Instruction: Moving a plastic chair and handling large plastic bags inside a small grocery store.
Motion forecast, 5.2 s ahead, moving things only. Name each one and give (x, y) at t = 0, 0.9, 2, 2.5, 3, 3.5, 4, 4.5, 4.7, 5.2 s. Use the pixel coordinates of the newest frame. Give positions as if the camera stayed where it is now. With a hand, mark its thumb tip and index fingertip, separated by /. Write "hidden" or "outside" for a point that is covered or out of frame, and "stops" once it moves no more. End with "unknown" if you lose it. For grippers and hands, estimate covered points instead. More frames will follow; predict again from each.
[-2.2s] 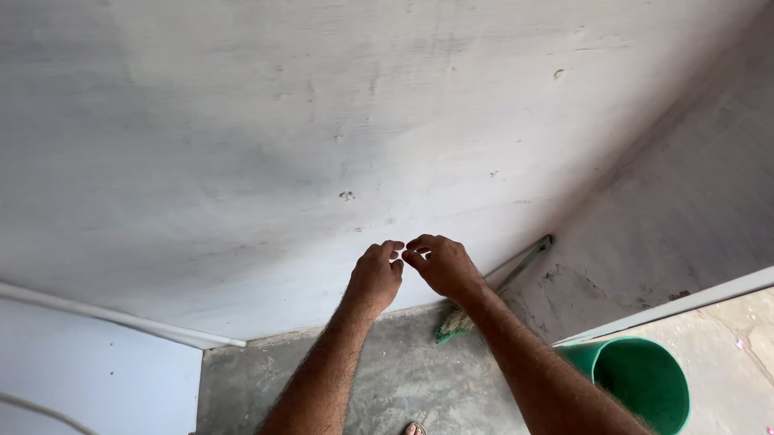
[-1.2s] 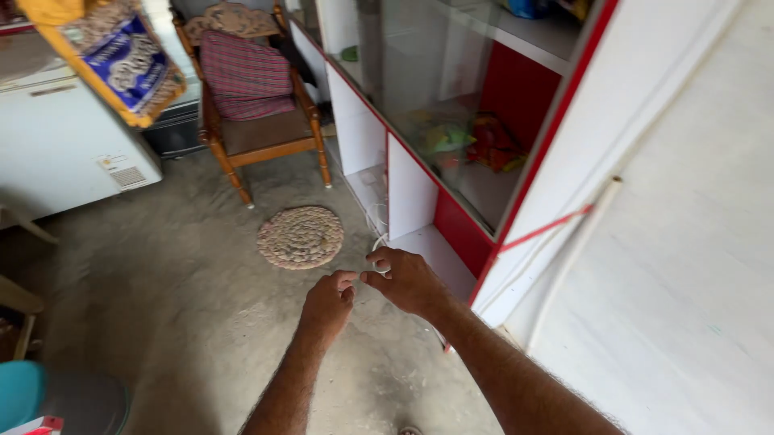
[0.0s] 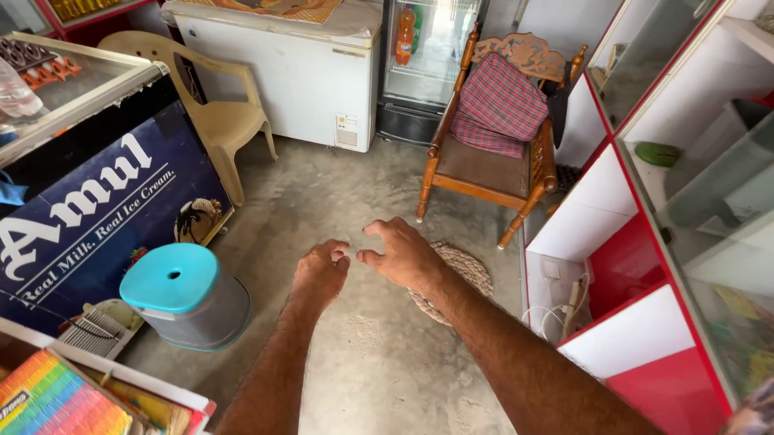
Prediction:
left hand: (344, 260)/(344, 246) (321, 179)/(319, 173) (296, 102)/(296, 98) (291, 83)/(288, 80) (250, 49)/(242, 46) (216, 33)/(207, 31) (207, 24)/(196, 22) (209, 20)/(197, 18) (207, 24)/(196, 24) (195, 26)/(184, 27)
right hand: (359, 258)/(370, 233) (351, 168)/(358, 151) (301, 87)/(312, 79) (294, 66)/(301, 60) (259, 36)/(262, 29) (225, 22)/(229, 16) (215, 14)/(213, 5) (216, 8)/outside (215, 12)/(210, 4) (204, 13)/(199, 7)

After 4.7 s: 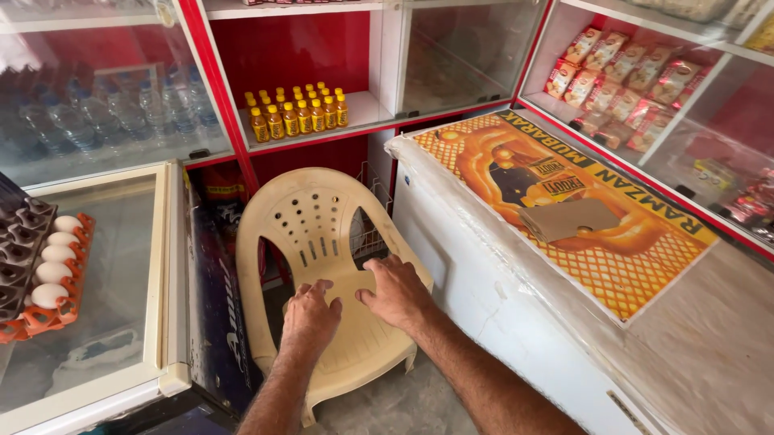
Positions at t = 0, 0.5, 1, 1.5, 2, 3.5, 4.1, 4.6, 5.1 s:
left hand: (337, 302)/(326, 284) (332, 273)/(321, 260) (331, 247)/(323, 236) (325, 247)/(315, 239) (343, 246)/(327, 239) (293, 211)/(279, 209) (311, 223)/(297, 222) (321, 231)/(306, 231) (291, 237)/(273, 238)
right hand: (359, 297)/(369, 267) (352, 270)/(362, 244) (346, 243)/(358, 218) (348, 238)/(358, 219) (359, 232)/(363, 213) (316, 206)/(323, 191) (334, 214)/(339, 199) (354, 222)/(359, 206) (349, 225)/(356, 209)

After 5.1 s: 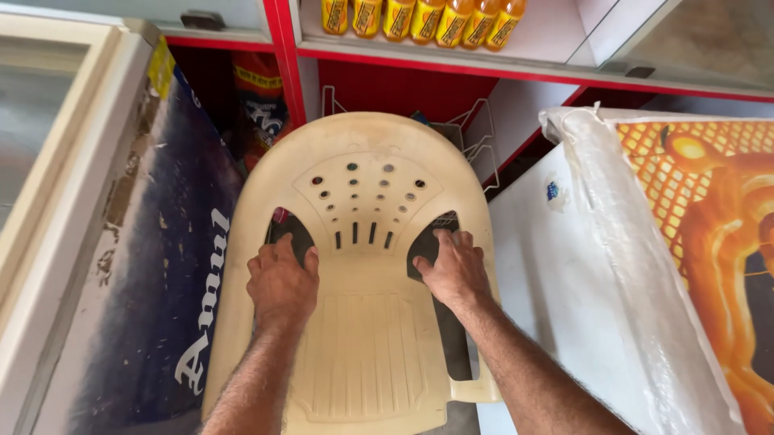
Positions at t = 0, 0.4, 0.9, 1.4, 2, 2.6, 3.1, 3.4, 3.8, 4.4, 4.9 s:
left hand: (314, 252)/(285, 235) (308, 227)/(276, 206) (310, 154)/(273, 142) (314, 152)/(272, 155) (371, 143)/(342, 108) (395, 153)/(381, 102) (404, 152)/(384, 104) (407, 156)/(387, 100) (408, 167)/(387, 110) (401, 188)/(389, 130) (391, 185)/(376, 136)
right hand: (417, 263)/(441, 232) (408, 221)/(433, 185) (403, 149)/(432, 131) (406, 145)/(438, 133) (407, 162)/(440, 123) (375, 283)/(395, 284) (377, 311)/(386, 323) (377, 322)/(386, 334) (380, 268)/(384, 278) (417, 212)/(449, 248) (422, 218)/(432, 234)

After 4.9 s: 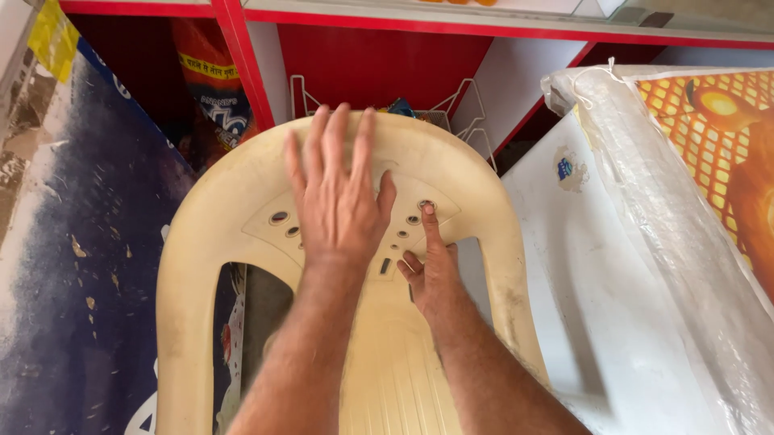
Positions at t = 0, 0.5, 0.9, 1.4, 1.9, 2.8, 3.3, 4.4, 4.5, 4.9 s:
beige plastic chair: (363, 288) (363, 288) (363, 288) (363, 288) (363, 288) (410, 420) outside outside outside outside
left hand: (387, 172)/(364, 108) (291, 218)/(254, 245) (320, 208)/(258, 234) (304, 224)/(214, 255) (338, 179)/(196, 221) outside unknown
right hand: (426, 212)/(437, 231) (425, 201)/(444, 230) (412, 204)/(456, 229) (410, 215)/(462, 229) (498, 194)/(562, 245) outside unknown

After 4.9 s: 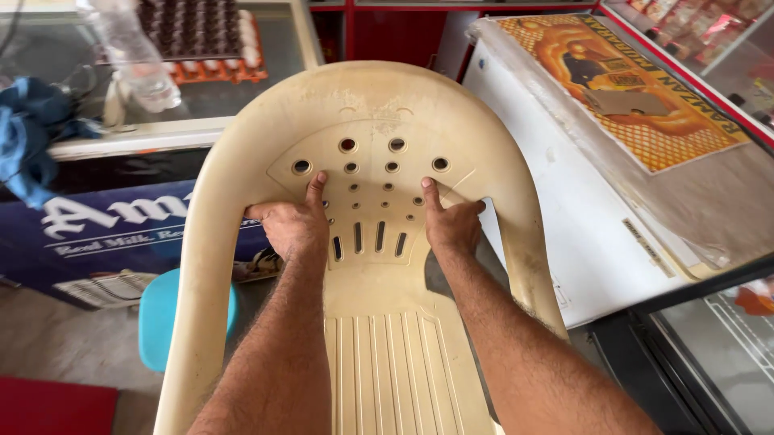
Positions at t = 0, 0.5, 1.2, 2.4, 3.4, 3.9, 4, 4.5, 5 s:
beige plastic chair: (369, 263) (293, 318) (244, 376) outside outside outside outside hidden hidden
left hand: (326, 180)/(252, 210) (214, 249)/(127, 296) (98, 348)/outside outside unknown
right hand: (422, 183)/(474, 207) (336, 234)/(389, 240) (264, 274)/(331, 264) outside unknown

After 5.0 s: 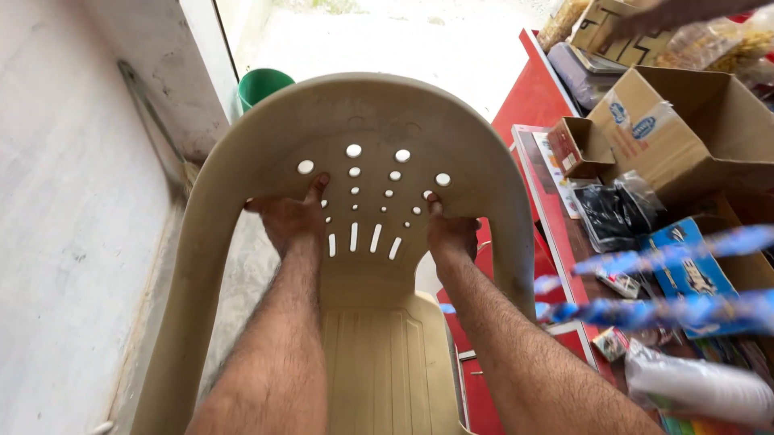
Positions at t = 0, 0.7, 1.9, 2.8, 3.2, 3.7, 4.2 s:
beige plastic chair: (363, 266) (381, 171) (421, 115) (429, 122) stops
left hand: (324, 179)/(250, 196) (359, 74)/(298, 89) (420, 37)/(380, 40) (435, 67)/(422, 66) (441, 54)/(428, 57) (416, 31)/(402, 34) (376, 13)/(360, 12)
right hand: (428, 198)/(467, 212) (440, 91)/(470, 119) (476, 59)/(474, 79) (464, 60)/(476, 71) (463, 40)/(473, 54) (456, 3)/(461, 21) outside

